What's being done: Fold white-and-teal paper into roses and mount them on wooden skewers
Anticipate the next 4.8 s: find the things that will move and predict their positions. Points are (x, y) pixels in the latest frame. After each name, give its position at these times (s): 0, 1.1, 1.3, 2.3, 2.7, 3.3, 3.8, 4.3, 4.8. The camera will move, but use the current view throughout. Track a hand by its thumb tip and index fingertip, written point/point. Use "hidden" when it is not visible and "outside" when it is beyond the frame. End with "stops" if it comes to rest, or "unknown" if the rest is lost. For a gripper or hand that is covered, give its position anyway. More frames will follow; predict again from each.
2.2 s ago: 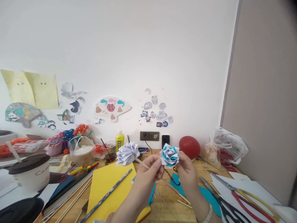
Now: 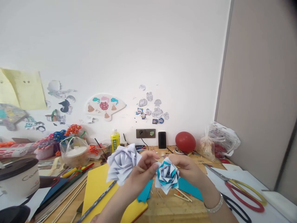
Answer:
white paper rose on a wooden skewer: (123, 164) (122, 173) (118, 169) hidden hidden (132, 193) (160, 203) (160, 205) (171, 207)
white-and-teal paper rose on a wooden skewer: (167, 175) (168, 176) (168, 181) (164, 204) (164, 206) (153, 182) (157, 151) stops
left hand: (162, 162)/(158, 161) (160, 167)/(153, 158) (161, 166)/(157, 159) unknown
right hand: (173, 172)/(167, 175) (173, 173)/(171, 176) (174, 176)/(172, 180) (173, 194)/(173, 197) (172, 195)/(172, 198) (160, 173)/(160, 180) (165, 157)/(162, 161) (166, 159)/(161, 162) (166, 160)/(160, 162)

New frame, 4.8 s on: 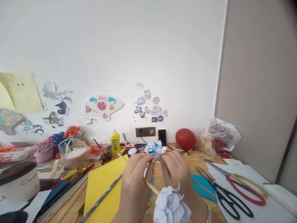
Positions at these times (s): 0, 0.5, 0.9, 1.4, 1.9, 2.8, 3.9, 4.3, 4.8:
white paper rose on a wooden skewer: (171, 207) (180, 210) (181, 211) (180, 211) (178, 214) (157, 220) (166, 219) (175, 216) (140, 205)
left hand: (149, 161)/(155, 159) (150, 164)/(155, 160) (151, 163)/(155, 161) (152, 163)/(156, 163) (149, 164)/(153, 162) (149, 164)/(153, 162) (149, 164)/(154, 165) (148, 168)/(153, 165) (147, 166)/(154, 165)

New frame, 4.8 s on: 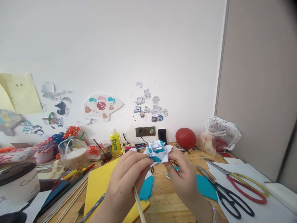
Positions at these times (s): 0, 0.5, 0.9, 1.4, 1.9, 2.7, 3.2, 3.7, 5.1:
white paper rose on a wooden skewer: (139, 205) (142, 208) (136, 206) (141, 211) (143, 215) (126, 211) (131, 209) (133, 211) (127, 210)
white-and-teal paper rose on a wooden skewer: (157, 152) (158, 152) (157, 154) (156, 156) (155, 156) (159, 155) (158, 158) stops
left hand: (147, 165)/(154, 164) (145, 168)/(152, 166) (144, 163)/(150, 165) (145, 168)/(151, 168) (144, 174)/(151, 170) (140, 169)/(148, 167) (142, 166)/(147, 164) (141, 169)/(149, 168) (142, 169)/(147, 164)
right hand: (167, 158)/(163, 163) (166, 159)/(162, 163) (166, 159)/(162, 166) stops

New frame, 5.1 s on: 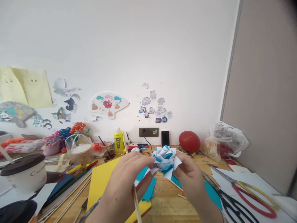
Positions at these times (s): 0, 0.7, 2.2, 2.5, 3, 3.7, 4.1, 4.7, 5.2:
white paper rose on a wooden skewer: (137, 207) (153, 213) (141, 210) (137, 210) (141, 212) (144, 215) (139, 213) (147, 211) (153, 212)
white-and-teal paper rose on a wooden skewer: (165, 160) (166, 159) (163, 164) (162, 165) (163, 164) (162, 163) (160, 159) (161, 158) (161, 155)
left hand: (150, 168)/(156, 164) (153, 171)/(160, 171) (151, 169)/(157, 170) (149, 171)/(154, 174) (150, 173)/(154, 171) (151, 172)/(155, 172) (149, 171)/(158, 169) (150, 167)/(158, 170) (150, 172)/(158, 167)

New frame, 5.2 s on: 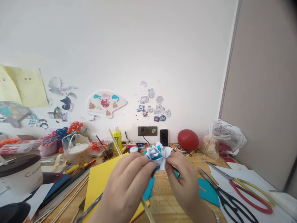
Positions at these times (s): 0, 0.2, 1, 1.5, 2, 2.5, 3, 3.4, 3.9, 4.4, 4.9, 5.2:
white paper rose on a wooden skewer: (149, 213) (169, 220) (169, 214) (175, 213) (180, 210) (185, 211) (164, 213) (138, 208) (116, 210) (140, 212) (145, 215) (142, 217)
white-and-teal paper rose on a wooden skewer: (158, 155) (158, 154) (155, 155) (154, 154) (155, 152) (157, 152) (160, 149) (154, 157) (159, 203) (160, 201) (158, 198) (160, 203)
left hand: (147, 172)/(154, 166) (149, 173)/(155, 168) (149, 163)/(153, 164) (150, 165)/(153, 165) (149, 167)/(152, 160) (152, 169)/(154, 162) (158, 172)/(160, 164) (147, 170)/(151, 163) (156, 186)/(158, 191) (155, 183)/(163, 189) (152, 179)/(159, 186) (153, 180)/(159, 189)
right hand: (169, 161)/(165, 168) (168, 161)/(164, 165) (166, 164)/(159, 163) (164, 163)/(159, 163) (164, 162)/(160, 160) (166, 163)/(161, 159) (170, 161)/(164, 157) (167, 161)/(161, 161) (167, 191)/(166, 199) (168, 186)/(166, 192) (163, 181)/(166, 190) (165, 185)/(168, 196)

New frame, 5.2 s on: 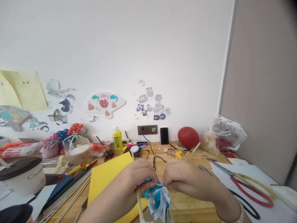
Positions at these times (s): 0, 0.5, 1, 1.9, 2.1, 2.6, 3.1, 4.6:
white paper rose on a wooden skewer: (142, 216) (134, 208) (128, 207) (118, 205) (122, 212) (135, 209) (126, 210) hidden
white-and-teal paper rose on a wooden skewer: (159, 201) (161, 198) (163, 200) (160, 180) (159, 181) (156, 183) (158, 184) (172, 172)
right hand: (164, 183)/(167, 194) (165, 183)/(169, 197) (169, 186)/(172, 197) (172, 172)/(168, 180) (170, 172)/(166, 180) (168, 174)/(162, 180) (170, 177)/(167, 185) (179, 165)/(176, 169)

